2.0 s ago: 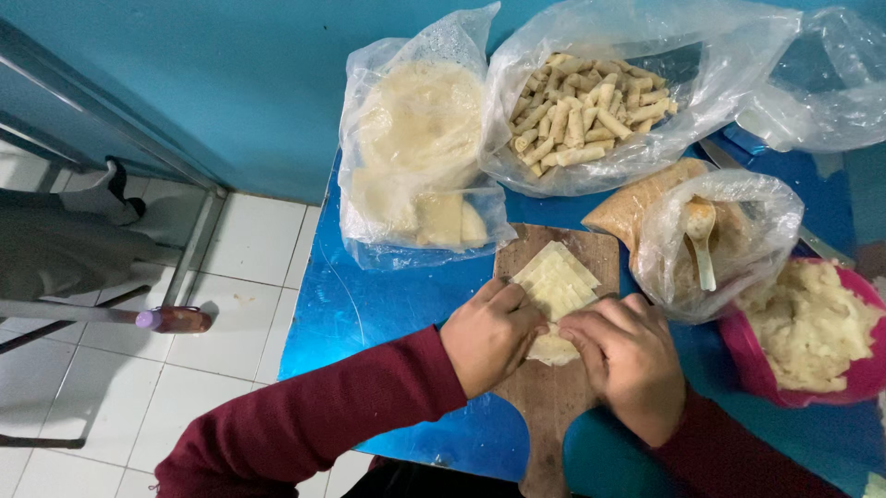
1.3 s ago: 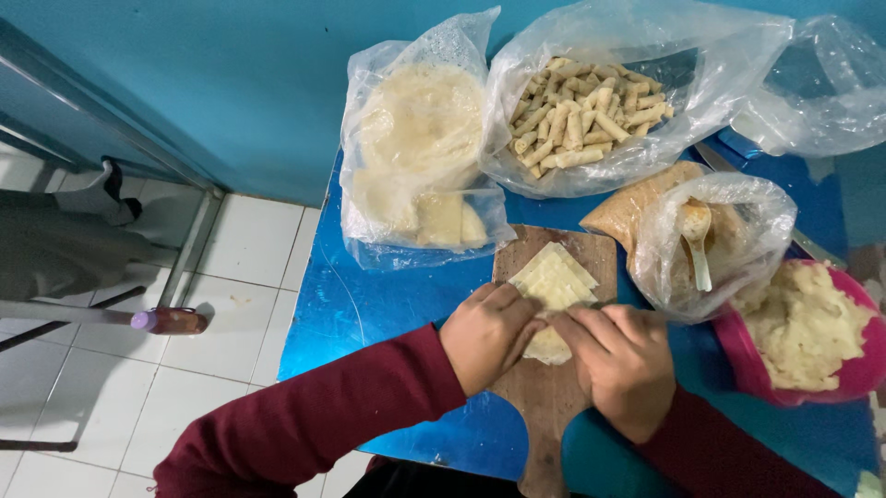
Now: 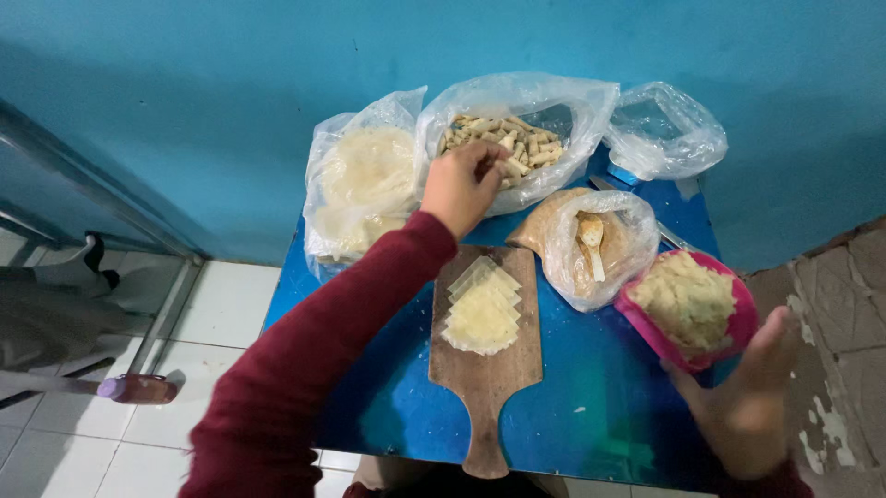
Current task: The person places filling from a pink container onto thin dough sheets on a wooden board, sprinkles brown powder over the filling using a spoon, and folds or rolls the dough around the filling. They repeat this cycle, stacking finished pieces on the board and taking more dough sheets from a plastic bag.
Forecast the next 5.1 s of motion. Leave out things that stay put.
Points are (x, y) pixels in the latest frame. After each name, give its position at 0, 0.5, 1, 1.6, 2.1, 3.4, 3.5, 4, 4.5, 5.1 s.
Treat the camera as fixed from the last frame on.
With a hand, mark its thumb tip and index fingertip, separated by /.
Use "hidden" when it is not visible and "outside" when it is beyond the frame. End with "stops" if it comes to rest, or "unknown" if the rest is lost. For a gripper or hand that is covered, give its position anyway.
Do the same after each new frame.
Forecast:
small white plastic spoon: (594, 248) (594, 248) (597, 242) (609, 220) (611, 221) (551, 320) (541, 326) (526, 322) (539, 330) (643, 265)
left hand: (499, 166)/(504, 151) (491, 259)/(497, 233) (495, 196)/(494, 185) (512, 243)/(494, 226) (487, 272)/(491, 235) (481, 333)/(467, 339) (482, 338)/(466, 342) (480, 357)/(464, 335) (483, 354)/(471, 346) (476, 361)/(485, 336)
right hand: (665, 366)/(777, 312) (680, 343)/(703, 305) (606, 276)/(613, 261) (623, 215)/(636, 213) (633, 217)/(627, 211) (609, 316)/(596, 311) (597, 324)/(584, 317) (586, 337)/(578, 324) (600, 331)/(589, 327) (698, 276)/(701, 270)

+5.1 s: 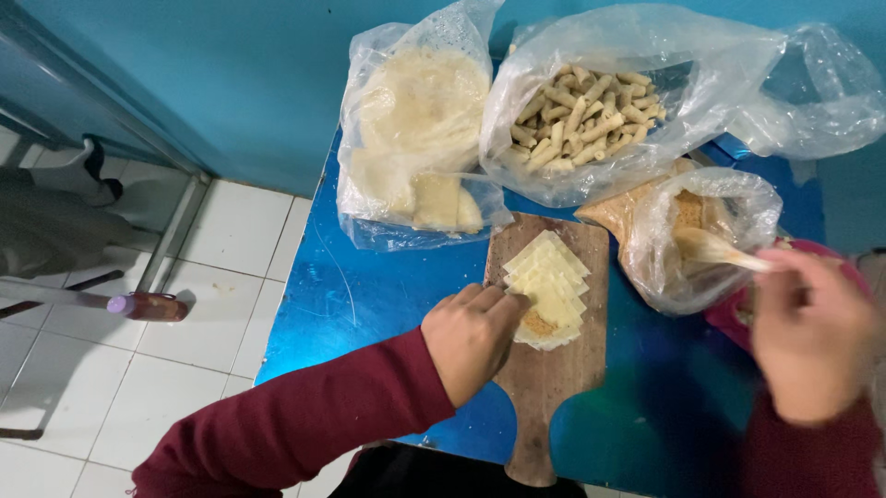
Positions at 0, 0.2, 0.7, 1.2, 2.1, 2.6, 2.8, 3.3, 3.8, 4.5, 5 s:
left hand: (506, 329)/(520, 305) (514, 336)/(525, 306) (512, 340)/(518, 325) (512, 321)/(508, 304) (516, 327)/(518, 316) (518, 331)/(515, 319) (524, 332)/(532, 300) (532, 336)/(551, 293) (522, 344)/(538, 326) (529, 332)/(525, 320) (525, 301)/(518, 298)
right hand: (773, 267)/(778, 260) (677, 288)/(691, 271) (566, 339)/(579, 331) (564, 339)/(571, 303) (561, 342)/(568, 302) (562, 340)/(565, 300) (563, 337)/(569, 300) (570, 333)/(569, 303) (562, 336)/(569, 310) (555, 330)/(555, 318) (571, 354)/(553, 330)

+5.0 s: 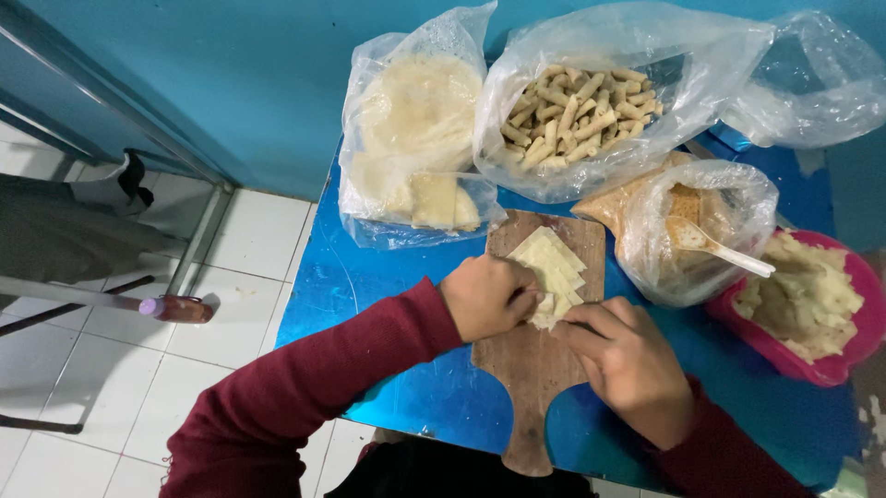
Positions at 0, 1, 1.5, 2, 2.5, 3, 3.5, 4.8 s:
thin dough wrapper: (544, 303) (567, 306) (549, 322) (550, 320) (547, 315) (549, 307) (552, 284) (546, 112)
left hand: (532, 300)/(526, 297) (563, 310)/(559, 304) (539, 325)/(556, 311) (531, 327)/(546, 314) (534, 323)/(548, 304) (537, 315)/(543, 298) (536, 304)/(538, 272) (536, 151)/(575, 101)
right hand: (578, 351)/(559, 327) (579, 316)/(582, 306) (560, 341)/(559, 317) (559, 328)/(564, 317) (562, 325)/(562, 312) (560, 317)/(563, 305) (567, 316)/(560, 284) (578, 293)/(530, 251)

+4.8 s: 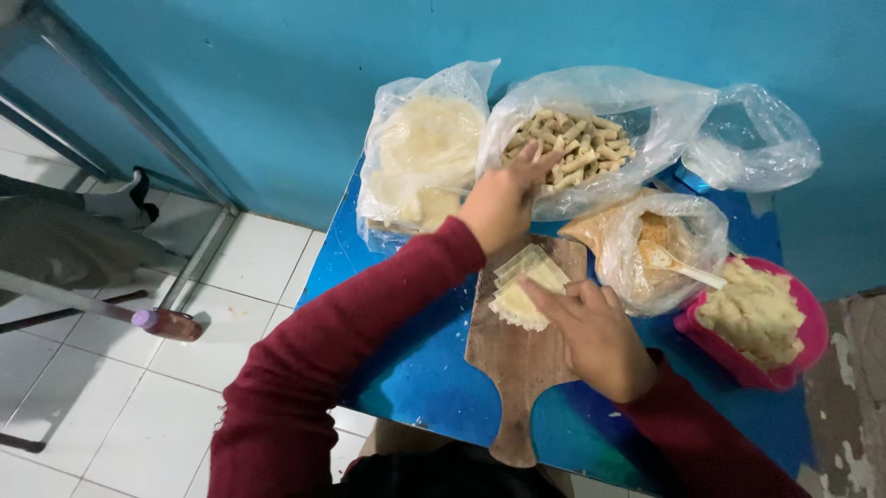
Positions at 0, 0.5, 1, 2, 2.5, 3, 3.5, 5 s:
small white plastic spoon: (681, 268) (681, 268) (680, 269) (689, 262) (680, 282) (576, 309) (570, 305) (668, 295)
left hand: (529, 190)/(564, 149) (506, 314)/(495, 292) (503, 331)/(497, 315) (508, 330)/(508, 318) (517, 328)/(516, 306) (516, 327)/(520, 304) stops
right hand: (564, 321)/(521, 278) (586, 344)/(537, 318) (696, 306)/(707, 283) (726, 270)/(713, 264) (756, 297)/(741, 293) (620, 334)/(611, 324) (615, 335)/(607, 324) (739, 311)/(724, 306)

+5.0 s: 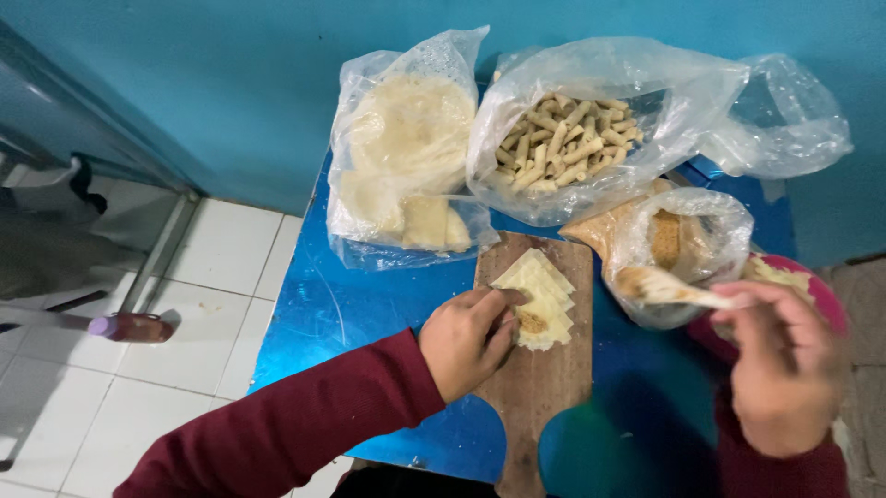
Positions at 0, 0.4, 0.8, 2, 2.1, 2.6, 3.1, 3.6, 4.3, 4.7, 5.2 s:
small white plastic spoon: (674, 290) (664, 262) stops
left hand: (512, 323)/(521, 301) (518, 322)/(527, 301) (526, 319)/(539, 298) (538, 343)/(548, 318) (536, 344)/(546, 319) (529, 350)/(546, 330) (542, 374)/(543, 320) (537, 316)/(535, 309) (533, 319)/(530, 308) (527, 308)/(527, 310) (526, 318)/(535, 303)
right hand: (743, 299)/(726, 293) (639, 303)/(655, 283) (567, 339)/(587, 332) (591, 336)/(599, 315) (594, 340)/(599, 317) (584, 332)/(592, 305) (557, 337)/(557, 324) (553, 320)/(562, 318) (555, 318)/(551, 310) (552, 313)/(558, 310) (548, 319)/(553, 310)

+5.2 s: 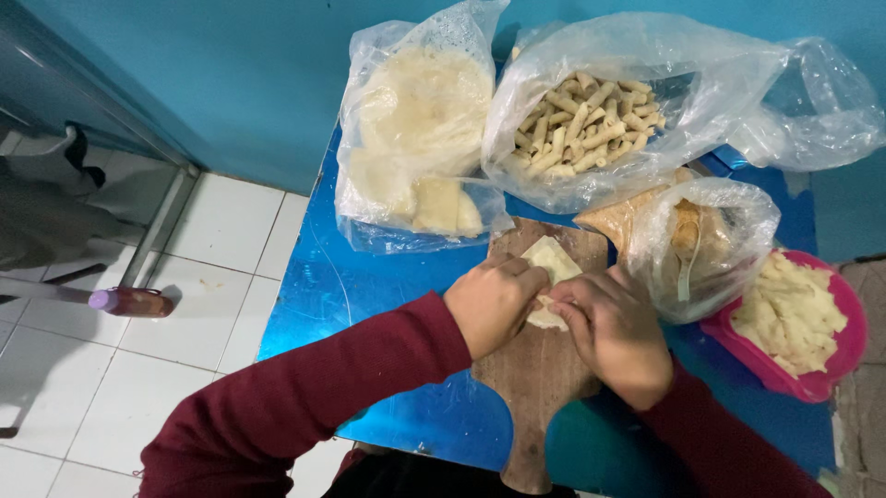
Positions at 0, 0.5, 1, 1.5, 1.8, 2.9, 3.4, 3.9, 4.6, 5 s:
small white plastic spoon: (685, 255) (685, 255) (685, 255) (685, 255) (685, 255) (685, 255) (709, 239) (706, 218) (693, 302) (577, 351)
thin dough wrapper: (547, 299) (545, 292) (546, 291) (547, 275) (545, 254) hidden hidden hidden hidden hidden
small stack of thin dough sheets: (551, 270) (551, 270) (551, 270) (551, 270) (551, 270) (551, 270) (539, 264) (572, 261) (538, 316) (536, 317)
left hand: (532, 305)/(541, 289) (525, 296)/(536, 285) (529, 298)/(538, 287) (534, 287)/(542, 266) (527, 287)/(530, 260) (540, 213)/(542, 189) (514, 264)/(501, 246) (553, 250)/(539, 232) (509, 325)/(523, 280) (506, 335)/(496, 317)
right hand: (554, 307)/(559, 298) (553, 300)/(554, 294) (550, 301)/(556, 289) (562, 303)/(556, 281) (565, 280)/(550, 255) (657, 273)/(649, 253) (683, 229)/(709, 230) (714, 201)/(705, 197) (736, 295)/(726, 287) (625, 348)/(623, 337)

